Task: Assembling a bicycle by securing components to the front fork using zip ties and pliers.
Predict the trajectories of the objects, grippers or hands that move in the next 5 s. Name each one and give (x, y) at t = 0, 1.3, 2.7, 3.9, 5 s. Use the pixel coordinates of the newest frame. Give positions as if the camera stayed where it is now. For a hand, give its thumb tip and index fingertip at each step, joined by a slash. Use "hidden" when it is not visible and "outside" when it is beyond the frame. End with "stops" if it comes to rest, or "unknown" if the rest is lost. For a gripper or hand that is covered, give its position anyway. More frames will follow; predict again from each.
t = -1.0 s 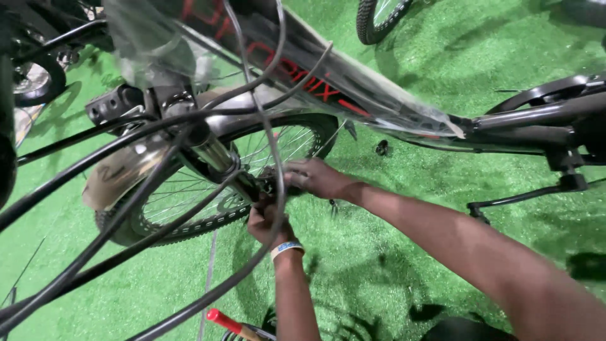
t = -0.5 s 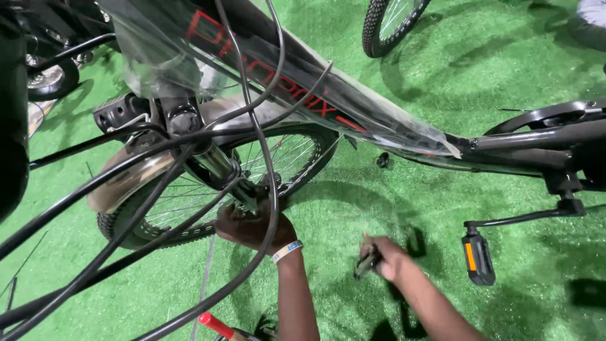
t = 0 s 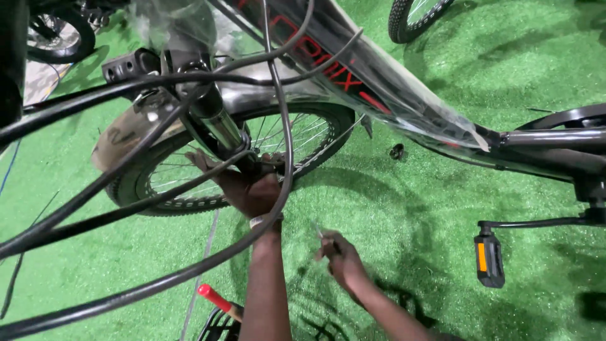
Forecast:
folding hex key multi-tool: (329, 243) (313, 220) (307, 194) (323, 185) (316, 188)
left hand: (269, 174)/(264, 180) (254, 172)/(226, 168) (260, 172)/(226, 168) (260, 172)/(219, 162) (262, 171)/(225, 162)
right hand: (324, 244)/(318, 237) (304, 187)/(309, 195) (293, 190)/(301, 182) (314, 191)/(320, 183) (315, 194)/(316, 197)

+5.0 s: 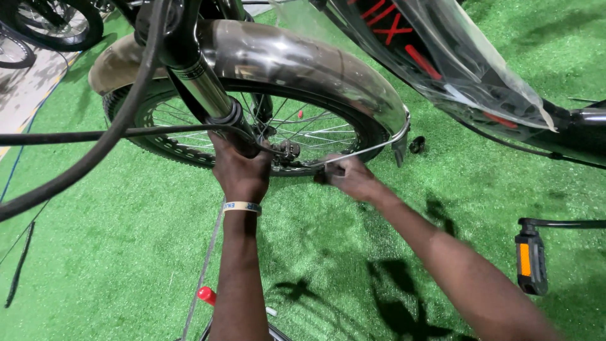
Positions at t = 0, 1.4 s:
folding hex key multi-tool: (328, 173) (390, 259)
left hand: (269, 146)/(228, 131) (257, 144)/(228, 137)
right hand: (325, 181)/(326, 184) (306, 146)/(302, 134)

